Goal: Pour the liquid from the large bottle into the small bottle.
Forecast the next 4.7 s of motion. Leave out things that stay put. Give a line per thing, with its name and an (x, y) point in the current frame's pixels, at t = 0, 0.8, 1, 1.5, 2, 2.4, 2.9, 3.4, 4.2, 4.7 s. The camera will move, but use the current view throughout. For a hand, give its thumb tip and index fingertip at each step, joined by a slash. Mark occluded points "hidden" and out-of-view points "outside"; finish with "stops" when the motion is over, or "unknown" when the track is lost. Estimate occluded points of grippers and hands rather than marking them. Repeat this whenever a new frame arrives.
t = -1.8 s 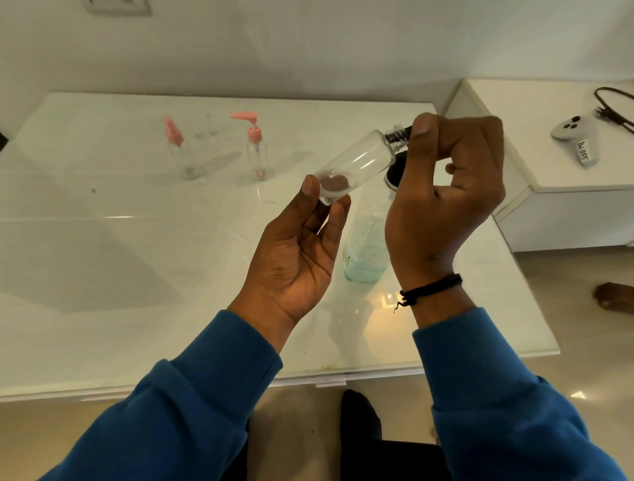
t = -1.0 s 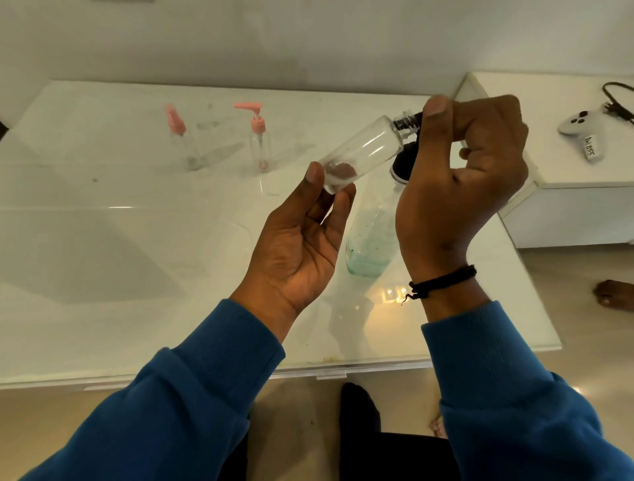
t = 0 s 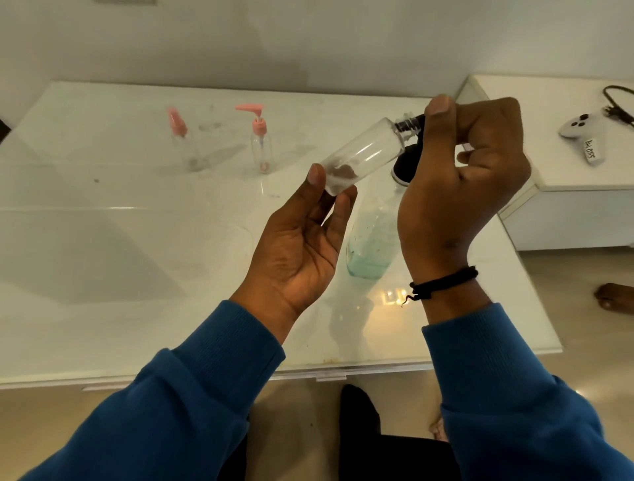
right hand: (453, 102)/(430, 139) (452, 113)/(427, 146) (451, 110)/(427, 142) (450, 113)/(428, 146) (449, 117)/(426, 148) (453, 111)/(430, 147) (451, 118)/(427, 152) (446, 114)/(426, 149) (451, 105)/(431, 145) (445, 120)/(424, 151)

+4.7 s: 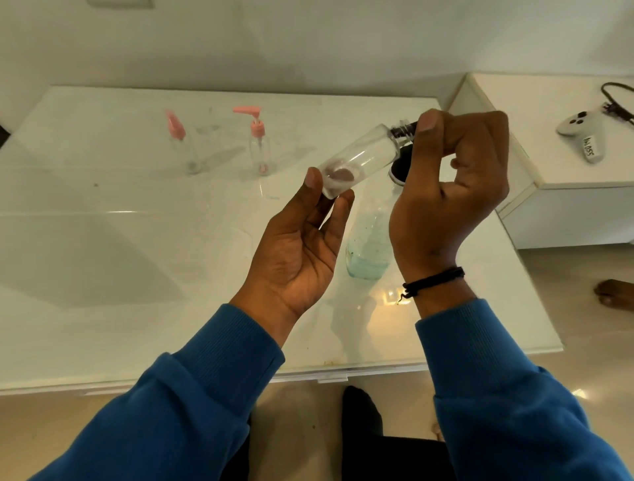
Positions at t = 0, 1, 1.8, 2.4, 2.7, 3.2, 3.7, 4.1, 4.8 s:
right hand: (442, 120)/(422, 150) (447, 114)/(424, 144) (446, 117)/(424, 147) (443, 120)/(424, 151) (447, 116)/(427, 150) (452, 112)/(430, 150) (448, 111)/(428, 149) (447, 116)/(425, 152) (447, 119)/(425, 151)

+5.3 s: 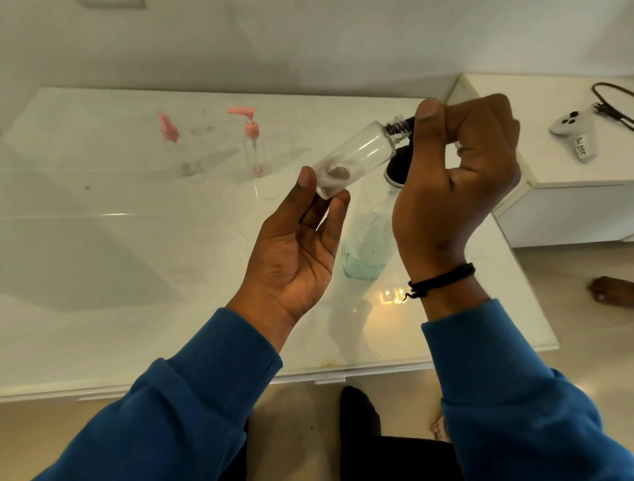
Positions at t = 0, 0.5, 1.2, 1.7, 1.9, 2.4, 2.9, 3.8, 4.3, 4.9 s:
right hand: (443, 110)/(421, 148) (444, 122)/(419, 155) (439, 118)/(419, 152) (443, 117)/(418, 151) (443, 113)/(420, 148) (442, 119)/(420, 153) (440, 117)/(418, 149) (435, 123)/(414, 154) (443, 110)/(422, 145) (444, 117)/(420, 150)

